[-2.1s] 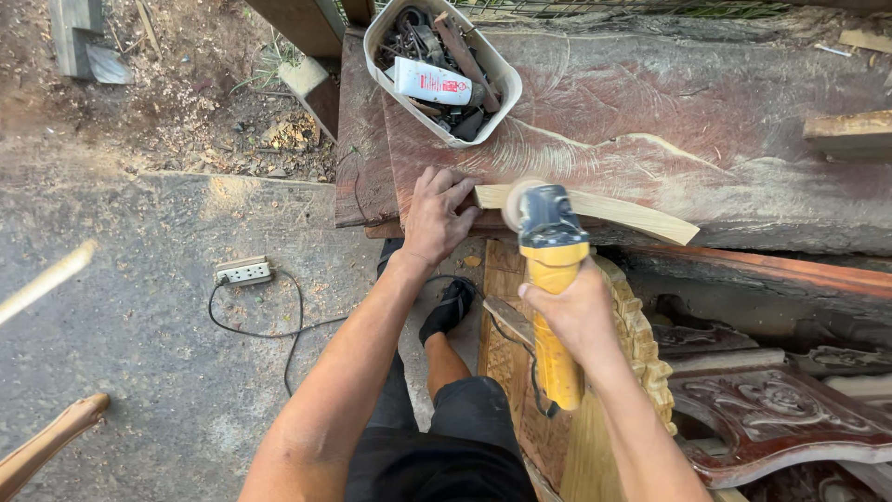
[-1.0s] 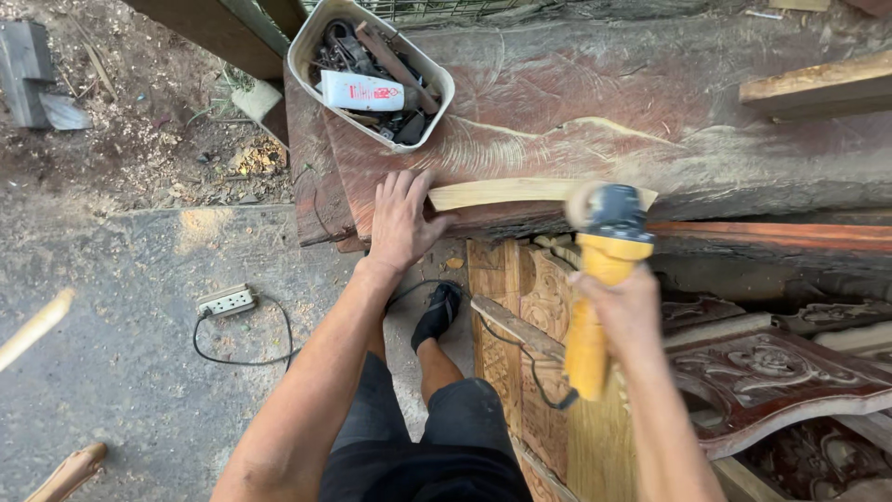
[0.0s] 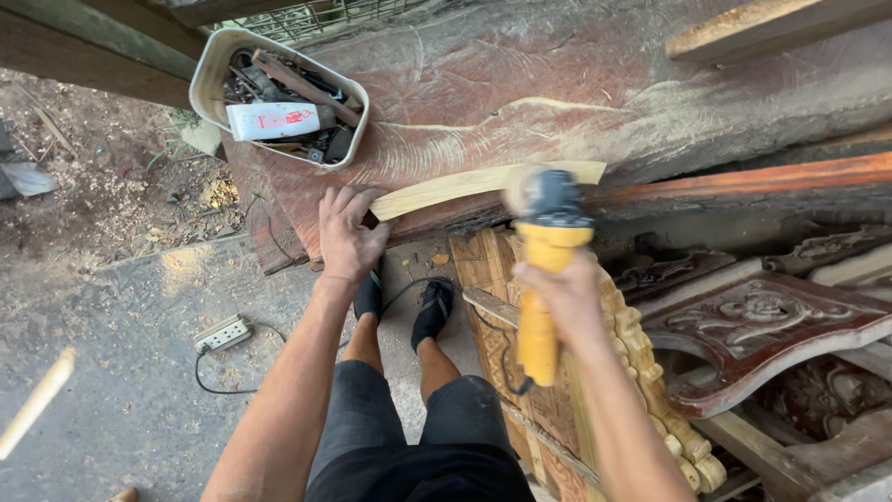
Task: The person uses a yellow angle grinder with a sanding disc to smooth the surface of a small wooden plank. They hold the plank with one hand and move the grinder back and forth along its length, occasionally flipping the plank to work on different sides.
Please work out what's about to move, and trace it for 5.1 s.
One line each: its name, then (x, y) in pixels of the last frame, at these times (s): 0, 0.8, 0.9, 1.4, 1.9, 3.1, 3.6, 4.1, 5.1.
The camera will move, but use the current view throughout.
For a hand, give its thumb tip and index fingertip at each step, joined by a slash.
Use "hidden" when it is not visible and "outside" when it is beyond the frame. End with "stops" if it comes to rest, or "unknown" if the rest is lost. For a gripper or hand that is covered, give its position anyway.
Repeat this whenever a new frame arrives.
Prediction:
yellow angle grinder: (548, 258) (562, 275) (520, 279) (459, 281) (650, 257) (521, 258) (622, 290) (548, 292) (587, 291)
curved pale wooden plank: (485, 180) (497, 172) (491, 170) (485, 176) (488, 178) (455, 182) (500, 168) (498, 187) (472, 209)
left hand: (384, 222)/(384, 195) (392, 224)/(379, 191) (389, 224)/(376, 195) (384, 229)/(373, 196) (383, 225)/(375, 190) (361, 221)/(358, 193) (409, 228)/(392, 192) (410, 232)/(398, 191) (376, 235)/(360, 195)
right hand: (521, 270)/(533, 247) (537, 290)/(552, 262) (496, 300)/(513, 264) (435, 301)/(455, 262) (620, 252)/(638, 235) (491, 275)/(505, 248) (596, 294)/(606, 278) (518, 307)/(538, 274) (558, 302)/(574, 276)

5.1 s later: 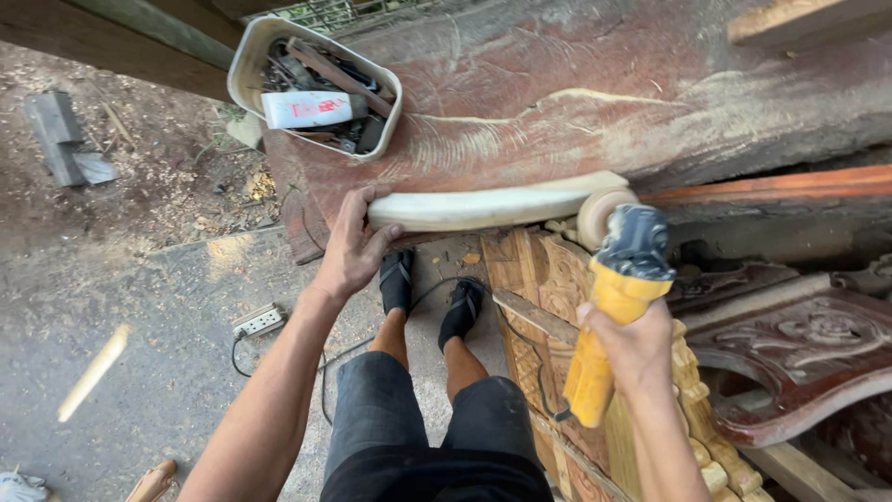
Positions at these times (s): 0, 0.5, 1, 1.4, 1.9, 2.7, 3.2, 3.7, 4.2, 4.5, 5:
yellow angle grinder: (619, 298) (471, 314) (454, 312) (617, 299) (629, 300) (556, 288) (539, 278) (600, 249) (580, 235) (563, 249) (531, 261)
curved pale wooden plank: (499, 206) (491, 218) (493, 219) (497, 219) (510, 196) (507, 185) (493, 174) (492, 179) (492, 177) (489, 179) (485, 181)
left hand: (400, 229)/(386, 188) (391, 242)/(385, 199) (392, 242)/(388, 203) (394, 241)/(390, 205) (405, 215)/(389, 182) (415, 214)/(397, 178) (395, 219)/(386, 183) stops
right hand: (586, 309)/(606, 282) (441, 336)/(464, 298) (425, 332)/(452, 289) (588, 300)/(603, 279) (601, 305)/(618, 282) (521, 303)/(548, 275) (507, 295)/(535, 264) (563, 254)/(578, 230) (551, 247)/(564, 223) (537, 268)/(551, 244) (501, 278)/(520, 248)

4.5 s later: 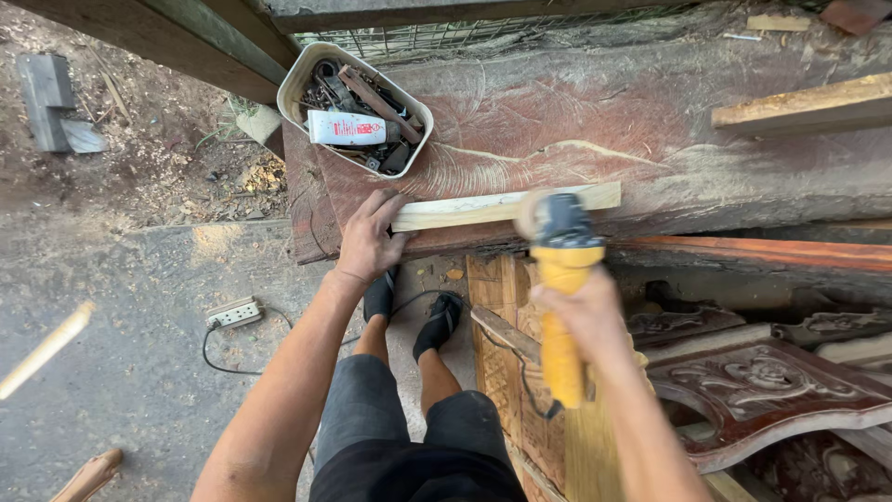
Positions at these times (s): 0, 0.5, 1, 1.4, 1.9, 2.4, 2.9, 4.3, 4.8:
yellow angle grinder: (564, 279) (536, 287) (613, 271) (619, 317) (575, 283) (586, 263) (590, 259) (599, 287) (609, 266)
curved pale wooden plank: (503, 206) (499, 208) (509, 212) (504, 201) (487, 213) stops
left hand: (409, 233)/(408, 199) (411, 236)/(406, 199) (416, 238)/(413, 202) (501, 220)/(505, 176) (489, 233)/(470, 205) stops
right hand: (539, 294)/(553, 272) (507, 300)/(526, 274) (589, 275)/(601, 255) (594, 321)/(608, 302) (552, 292)/(567, 268) (565, 280)/(575, 256) (567, 271)/(575, 249) (583, 296)/(593, 276) (586, 276)/(593, 255)

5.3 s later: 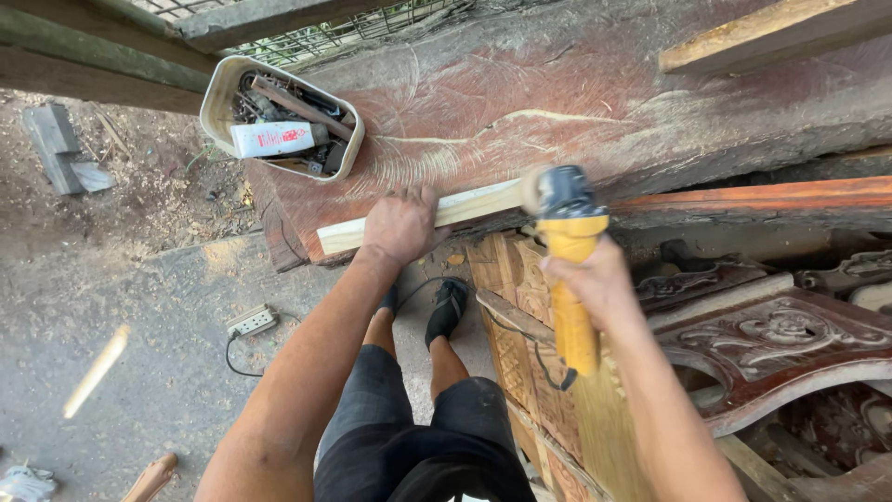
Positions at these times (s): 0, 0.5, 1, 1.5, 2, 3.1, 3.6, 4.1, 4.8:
yellow angle grinder: (571, 251) (633, 343) (570, 302) (467, 285) (536, 268) (501, 257) (560, 236) (501, 271) (523, 268)
curved pale wooden plank: (440, 211) (356, 218) (407, 200) (406, 220) (412, 214) (410, 215) (410, 211) stops
left hand: (446, 231)/(422, 205) (417, 251)/(403, 231) (417, 220)/(422, 241) (381, 240)/(368, 207) (383, 241)/(371, 207) (382, 241)/(370, 210) (384, 237)/(371, 206) (385, 236)/(368, 207) (386, 233)/(363, 210)
right hand: (545, 263)/(555, 239) (606, 345)/(617, 330) (541, 313)/(561, 285) (445, 302)/(461, 266) (509, 281)/(521, 254) (471, 271)/(482, 243) (534, 241)/(541, 229) (473, 287)/(489, 256) (500, 278)/(513, 253)

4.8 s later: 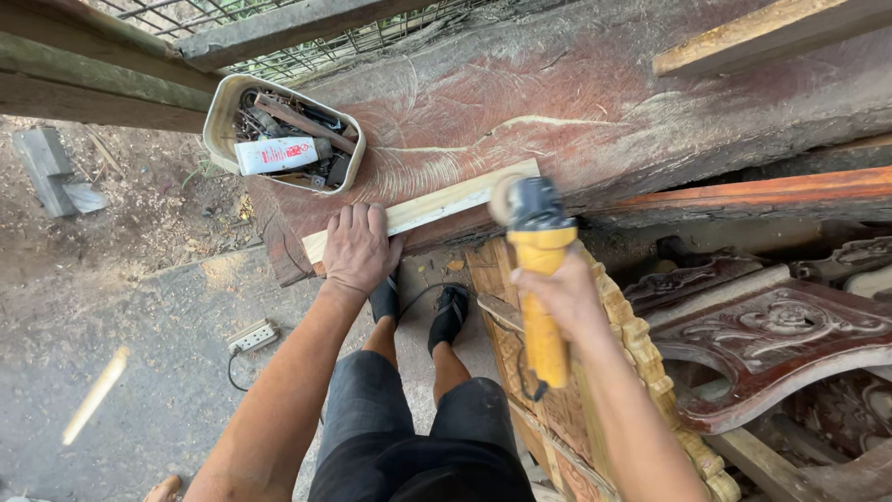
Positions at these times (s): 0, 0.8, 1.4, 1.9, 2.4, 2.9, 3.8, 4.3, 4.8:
yellow angle grinder: (539, 265) (516, 278) (512, 325) (465, 261) (581, 301) outside outside outside (614, 376)
curved pale wooden plank: (424, 209) (422, 206) (437, 201) (421, 206) (411, 193) (818, 340) outside outside hidden
curved pale wooden plank: hidden hidden hidden hidden hidden outside outside (757, 332) (552, 221)
left hand: (400, 237)/(378, 214) (400, 233)/(372, 210) (373, 251)/(376, 220) (370, 250)/(369, 219) (353, 248)/(342, 212) (639, 345)/(675, 301) outside (614, 320)/(614, 287) (449, 256)/(432, 204)
right hand: (517, 276)/(529, 251) (491, 287)/(504, 265) (484, 330)/(512, 303) (440, 272)/(460, 244) (548, 303)/(564, 286) outside outside outside (584, 383)/(605, 349)

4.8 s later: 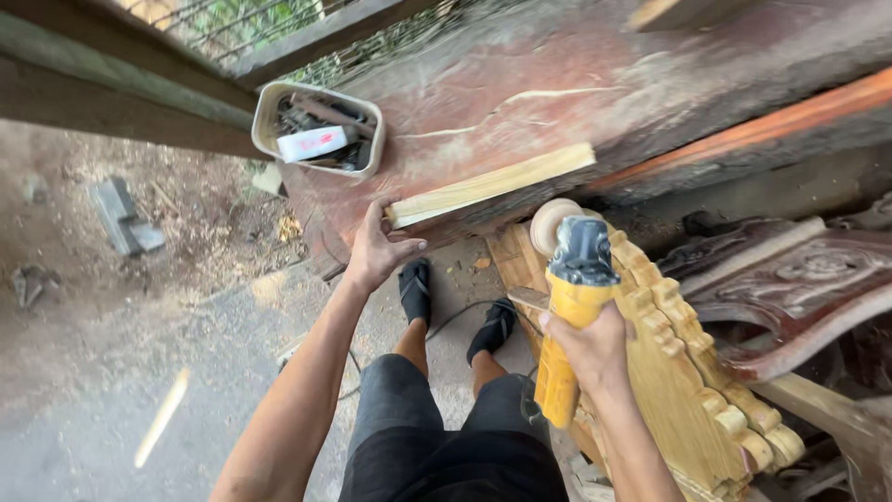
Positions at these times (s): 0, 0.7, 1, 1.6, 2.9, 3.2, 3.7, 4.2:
yellow angle grinder: (574, 307) (526, 281) (529, 275) (505, 258) (560, 219) (529, 239) (627, 153) (547, 263)
curved pale wooden plank: (491, 185) (473, 174) (494, 157) (489, 162) (489, 158) (489, 154) (504, 153) (498, 157)
left hand: (420, 241)/(400, 202) (405, 241)/(377, 209) (429, 232)/(417, 207) (427, 236)/(421, 209) (423, 232)/(421, 206) (423, 233)/(418, 207) (426, 233)/(423, 207) (429, 239)/(418, 219)
right hand: (549, 318)/(563, 286) (501, 297)/(518, 265) (502, 292)/(517, 260) (480, 280)/(494, 247) (538, 238)/(547, 211) (513, 263)/(516, 239) (602, 165)/(611, 147) (526, 286)/(535, 259)

